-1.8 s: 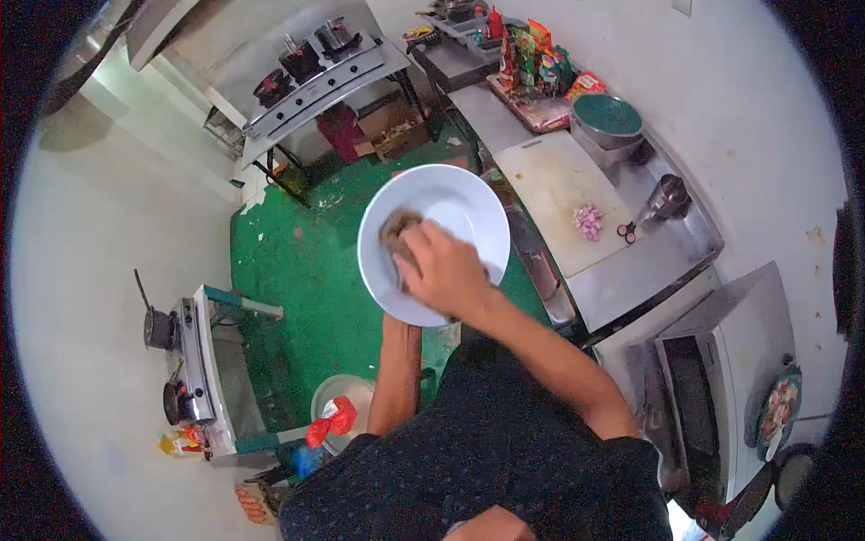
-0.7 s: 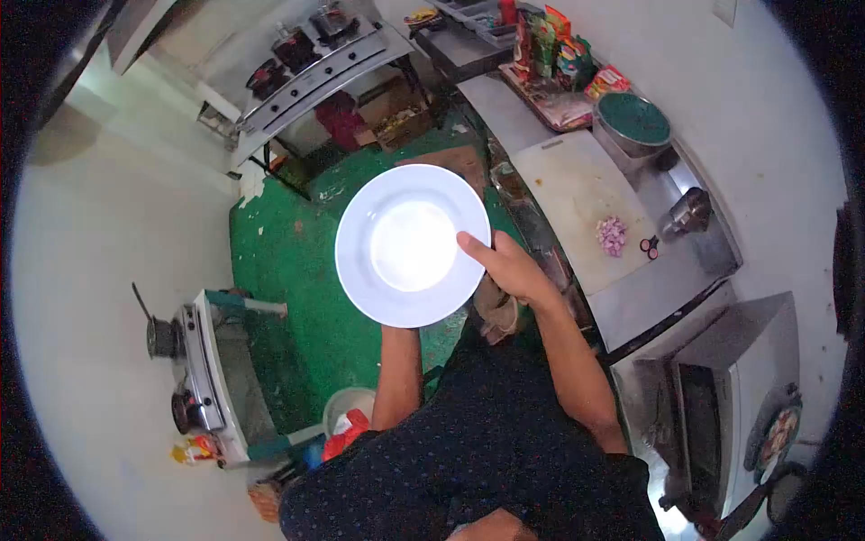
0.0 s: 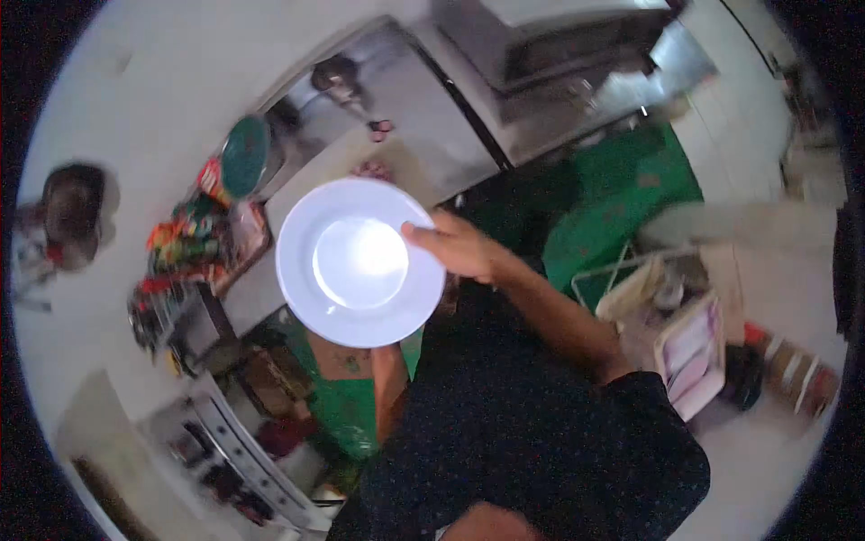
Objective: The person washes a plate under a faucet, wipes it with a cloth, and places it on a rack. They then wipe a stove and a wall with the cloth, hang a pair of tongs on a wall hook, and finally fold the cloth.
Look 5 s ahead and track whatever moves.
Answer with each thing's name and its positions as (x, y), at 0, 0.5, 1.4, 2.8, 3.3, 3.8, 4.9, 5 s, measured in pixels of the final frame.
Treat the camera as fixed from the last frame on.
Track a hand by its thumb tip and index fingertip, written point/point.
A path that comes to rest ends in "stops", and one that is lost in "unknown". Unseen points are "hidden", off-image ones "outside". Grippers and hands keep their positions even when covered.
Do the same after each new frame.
white plate: (361, 262) (681, 219) (614, 198) (516, 158) hidden hidden hidden hidden
brown cloth: (450, 291) (623, 237) (547, 228) (536, 220) (596, 222) (572, 227) (300, 472) (303, 469)
left hand: (408, 302)/(402, 286) (615, 225)/(604, 222) (554, 227)/(545, 223) (543, 230)/(532, 212) (602, 209)/(591, 213) (570, 226)/(552, 229) (304, 484)/(299, 474) (303, 482)/(305, 475)
right hand: (406, 228)/(397, 240) (696, 253)/(691, 248) (620, 215)/(618, 217) (520, 177)/(523, 176) (613, 232)/(606, 236) (579, 201)/(562, 206) (310, 471)/(289, 473) (310, 464)/(293, 472)

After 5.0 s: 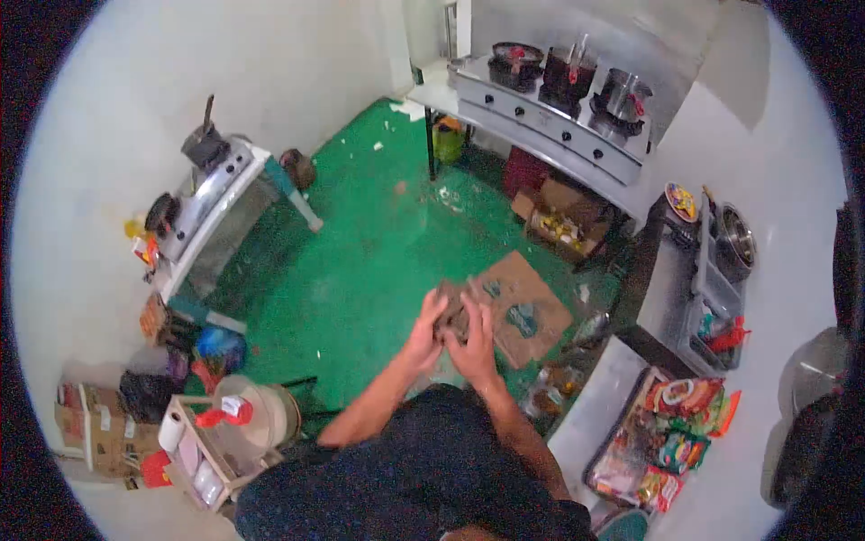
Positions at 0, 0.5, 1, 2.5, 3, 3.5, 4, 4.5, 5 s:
brown cloth: (454, 312) (418, 257) (324, 180) (192, 218) (176, 217) (173, 201) (164, 207) (172, 185) (186, 180)
green-handled metal tongs: hidden hidden (190, 187) (190, 187) (189, 189) (192, 192) (185, 185) (178, 136) (196, 138)
left hand: (443, 299)/(452, 287) (427, 250)/(420, 246) (327, 176)/(325, 176) (184, 219)/(182, 228) (166, 221)/(168, 226) (168, 200)/(171, 204) (160, 204)/(167, 205) (171, 184)/(166, 185) (178, 177)/(172, 179)
right hand: (447, 330)/(466, 296) (425, 275)/(431, 239) (323, 191)/(328, 161) (192, 173)/(194, 174) (185, 191)/(188, 186) (183, 195)/(186, 186) (177, 182)/(179, 180) (163, 154)/(167, 152) (183, 145)/(191, 152)

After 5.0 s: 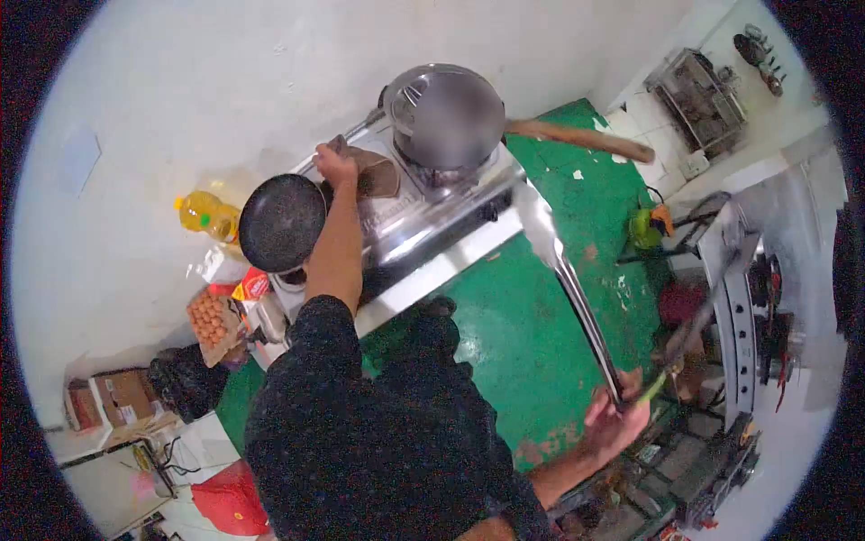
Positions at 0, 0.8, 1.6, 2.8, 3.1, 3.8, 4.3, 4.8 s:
brown cloth: (368, 170) (426, 128) (662, 506) (703, 517) (701, 525) (705, 517) (693, 521) (696, 522)
green-handled metal tongs: (615, 304) (654, 404) (679, 515) (707, 514) (701, 538) hidden hidden hidden
left hand: (347, 154)/(326, 148) (406, 84)/(393, 72) (674, 504)/(678, 504) (710, 515)/(708, 513) (707, 528)/(707, 524) (712, 516)/(711, 513) stops
right hand: (642, 402)/(622, 388) (667, 445)/(663, 440) (691, 515)/(689, 520) (700, 530)/(699, 530) outside unknown

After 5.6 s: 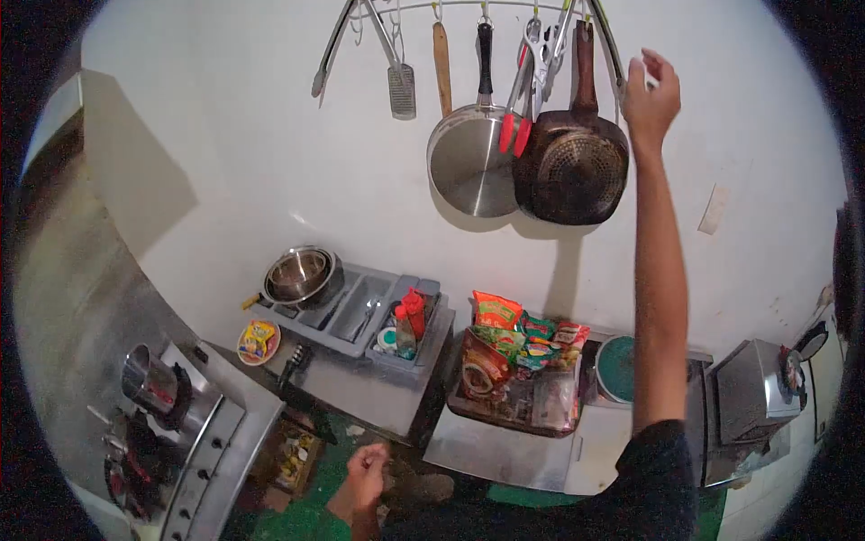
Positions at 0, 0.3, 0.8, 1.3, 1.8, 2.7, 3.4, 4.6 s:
brown cloth: (414, 487) (411, 481) outside hidden hidden hidden hidden hidden
left hand: (382, 452)/(382, 449) (377, 466)/(380, 465) outside unknown
right hand: (637, 60)/(645, 52) (475, 370)/(468, 351) outside unknown

